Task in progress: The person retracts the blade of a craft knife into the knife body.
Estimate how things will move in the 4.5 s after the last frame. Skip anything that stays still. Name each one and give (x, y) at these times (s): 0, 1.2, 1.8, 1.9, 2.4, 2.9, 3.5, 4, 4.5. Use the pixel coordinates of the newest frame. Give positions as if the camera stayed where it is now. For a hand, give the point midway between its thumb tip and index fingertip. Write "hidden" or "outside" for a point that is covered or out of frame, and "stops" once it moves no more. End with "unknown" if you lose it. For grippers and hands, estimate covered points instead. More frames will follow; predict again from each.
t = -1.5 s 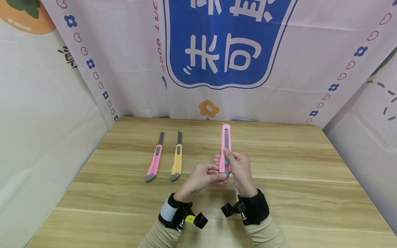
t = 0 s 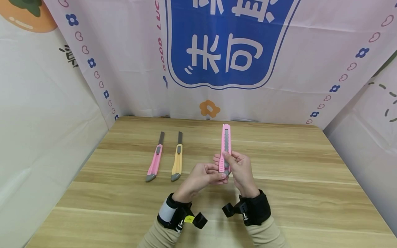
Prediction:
pink craft knife with long slider slot: (226, 150) (225, 150) (226, 149) (226, 149) (227, 149) (224, 150) (222, 153) (207, 153) (200, 159)
left hand: (219, 174) (219, 172) (221, 173) (221, 172) (218, 166) (217, 166) (216, 168) (205, 168) (197, 174)

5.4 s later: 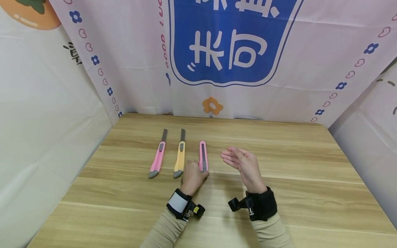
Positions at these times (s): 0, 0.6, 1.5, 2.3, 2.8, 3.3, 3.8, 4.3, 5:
yellow craft knife: (181, 156) (181, 156) (181, 156) (182, 156) (186, 150) (203, 149) (223, 156) (227, 156) (228, 157)
left hand: (199, 173) (199, 173) (177, 166) (177, 168) (182, 164) (198, 161) (216, 169) (221, 169) (219, 180)

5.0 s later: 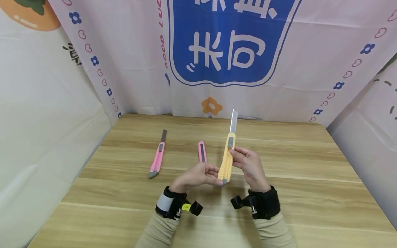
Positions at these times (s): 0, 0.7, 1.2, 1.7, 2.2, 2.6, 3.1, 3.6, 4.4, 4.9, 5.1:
yellow craft knife: (228, 156) (230, 159) (233, 162) (234, 162) (233, 162) (234, 163) (233, 163) (230, 158) (228, 154) (223, 148) (222, 148)
left hand: (218, 179) (221, 183) (223, 187) (223, 187) (222, 188) (223, 189) (223, 189) (224, 182) (221, 176) (219, 171) (217, 169)
right hand: (225, 150) (226, 145) (226, 145) (228, 145) (227, 143) (228, 145) (227, 146) (222, 141) (219, 138) (219, 140) (218, 141)

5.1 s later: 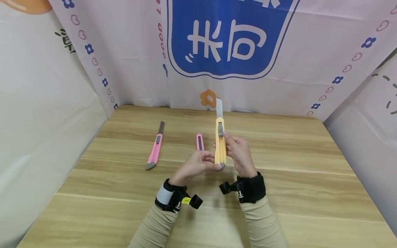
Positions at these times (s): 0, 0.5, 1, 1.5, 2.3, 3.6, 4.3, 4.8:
yellow craft knife: (220, 141) (223, 145) (225, 147) (226, 147) (225, 146) (222, 138) (226, 142) (225, 146)
left hand: (215, 162) (218, 168) (219, 169) (219, 170) (219, 169) (215, 154) (219, 159) (218, 162)
right hand: (216, 135) (217, 134) (218, 135) (218, 134) (218, 133) (213, 123) (217, 129) (216, 133)

